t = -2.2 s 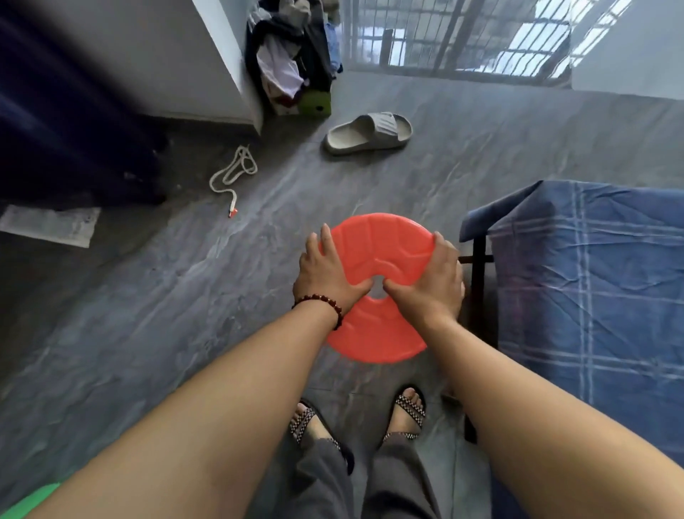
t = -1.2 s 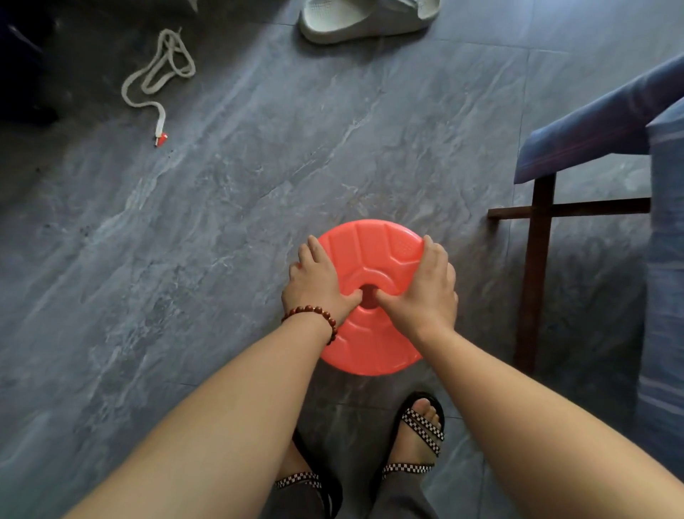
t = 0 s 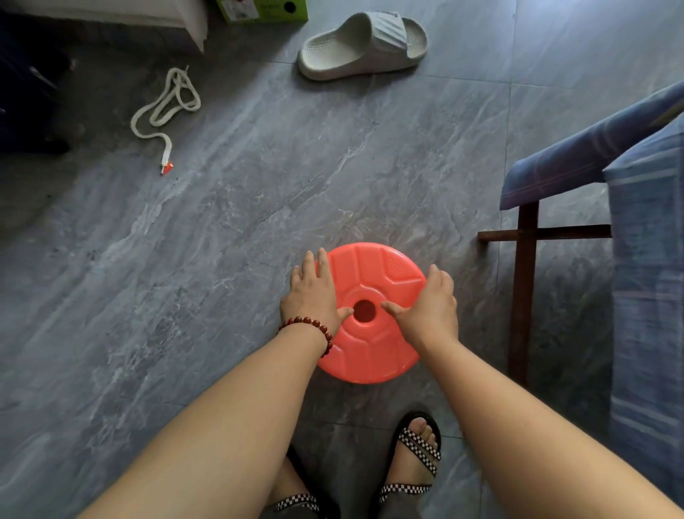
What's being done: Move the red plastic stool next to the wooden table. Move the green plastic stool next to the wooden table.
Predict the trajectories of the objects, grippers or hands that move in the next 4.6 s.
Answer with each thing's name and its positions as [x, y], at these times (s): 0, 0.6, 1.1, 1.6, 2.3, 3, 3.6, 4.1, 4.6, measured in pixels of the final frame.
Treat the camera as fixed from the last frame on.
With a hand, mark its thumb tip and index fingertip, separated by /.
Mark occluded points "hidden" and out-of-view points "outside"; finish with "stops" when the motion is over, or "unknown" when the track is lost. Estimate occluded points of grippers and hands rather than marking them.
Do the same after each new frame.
red plastic stool: [364, 311] [350, 295] stops
left hand: [352, 306]/[317, 242] [353, 313]/[316, 244] [534, 74]/outside unknown
right hand: [382, 302]/[436, 264] [386, 292]/[431, 257] [510, 82]/outside unknown

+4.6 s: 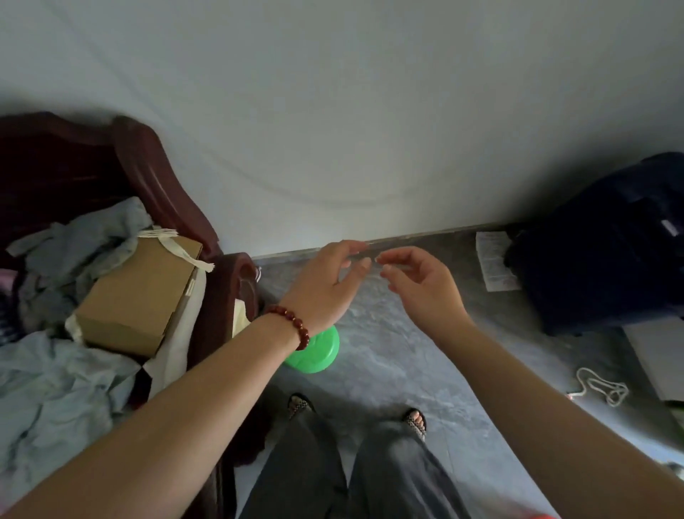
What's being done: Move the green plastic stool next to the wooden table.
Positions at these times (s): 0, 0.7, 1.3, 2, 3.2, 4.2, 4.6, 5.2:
green plastic stool: [315, 350] [315, 350] [315, 350] [306, 340] [358, 288] [578, 259] [635, 241] outside
left hand: [366, 257]/[369, 241] [306, 289]/[310, 277] [308, 327]/[312, 320] [297, 344]/[301, 339] [350, 292]/[355, 281] [594, 266]/[598, 241] [628, 253]/[653, 233] [677, 212]/outside
right hand: [385, 266]/[380, 258] [326, 282]/[322, 276] [322, 320]/[316, 319] [317, 344]/[304, 334] [369, 296]/[358, 276] [579, 276]/[586, 248] [639, 254]/[653, 231] outside

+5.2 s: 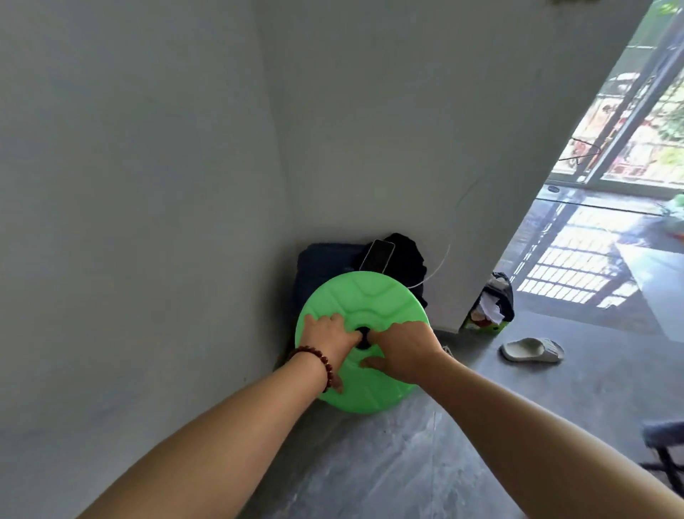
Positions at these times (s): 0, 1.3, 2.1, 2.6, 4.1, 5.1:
green plastic stool: [362, 340] outside outside outside outside outside
left hand: [343, 378]/[356, 334] outside [660, 288]/[677, 274] [675, 262]/outside outside outside
right hand: [360, 358]/[364, 335] outside [683, 285]/[682, 277] outside outside outside

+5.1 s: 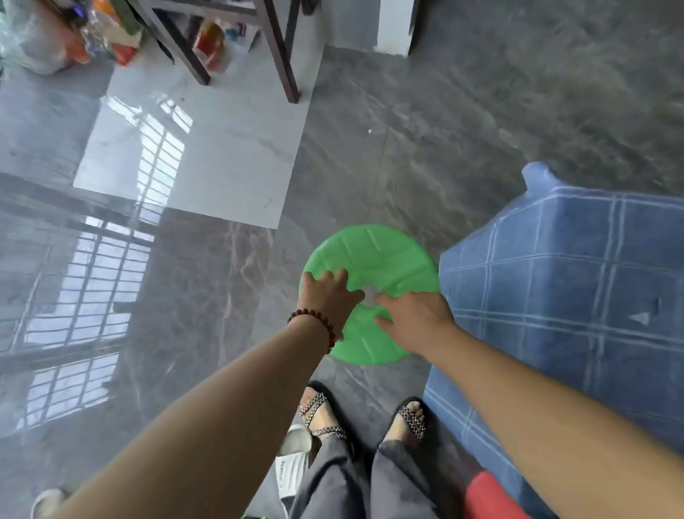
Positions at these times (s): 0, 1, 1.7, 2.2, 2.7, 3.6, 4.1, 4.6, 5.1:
green plastic stool: [370, 294] [368, 303] [365, 305] [362, 308] [359, 310] [344, 308] stops
left hand: [343, 334]/[362, 289] [349, 316]/[364, 296] [351, 312]/[359, 279] [352, 312]/[360, 277] [349, 309]/[333, 270] [350, 304]/[347, 263] [379, 349]/[373, 303] [399, 478]/[387, 423] outside
right hand: [372, 311]/[372, 288] [372, 310]/[368, 298] [388, 305]/[403, 280] [386, 314]/[405, 290] [382, 317]/[399, 309] [377, 311]/[397, 286] [384, 347]/[396, 323] [420, 475]/[426, 437] outside

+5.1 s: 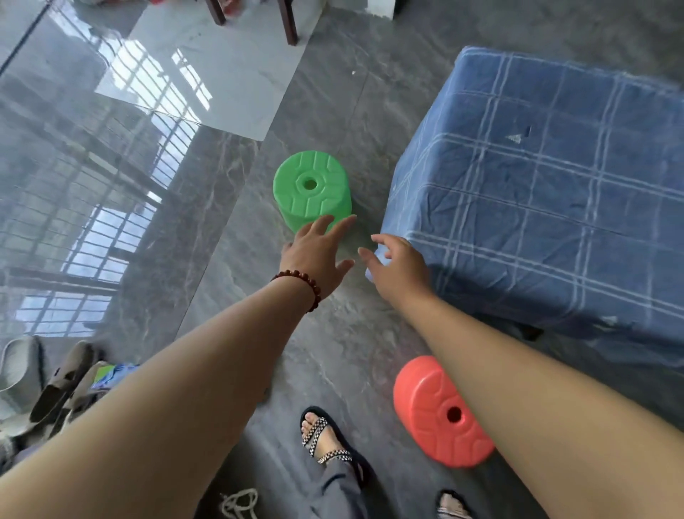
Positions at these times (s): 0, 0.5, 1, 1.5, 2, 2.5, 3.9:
red plastic stool: [444, 414] [444, 414] [444, 414] [444, 414] [444, 414] [422, 386] [433, 372]
left hand: [350, 256]/[349, 210] [464, 278]/[446, 233] [529, 366]/[509, 316] [498, 422]/[484, 384] [455, 404]/[446, 375] [451, 408]/[439, 364] [459, 388]/[448, 352]
right hand: [361, 246]/[372, 236] [500, 267]/[496, 256] [544, 361]/[540, 338] [517, 416]/[513, 396] [469, 406]/[467, 390] [458, 401]/[459, 374] [464, 393]/[468, 355]

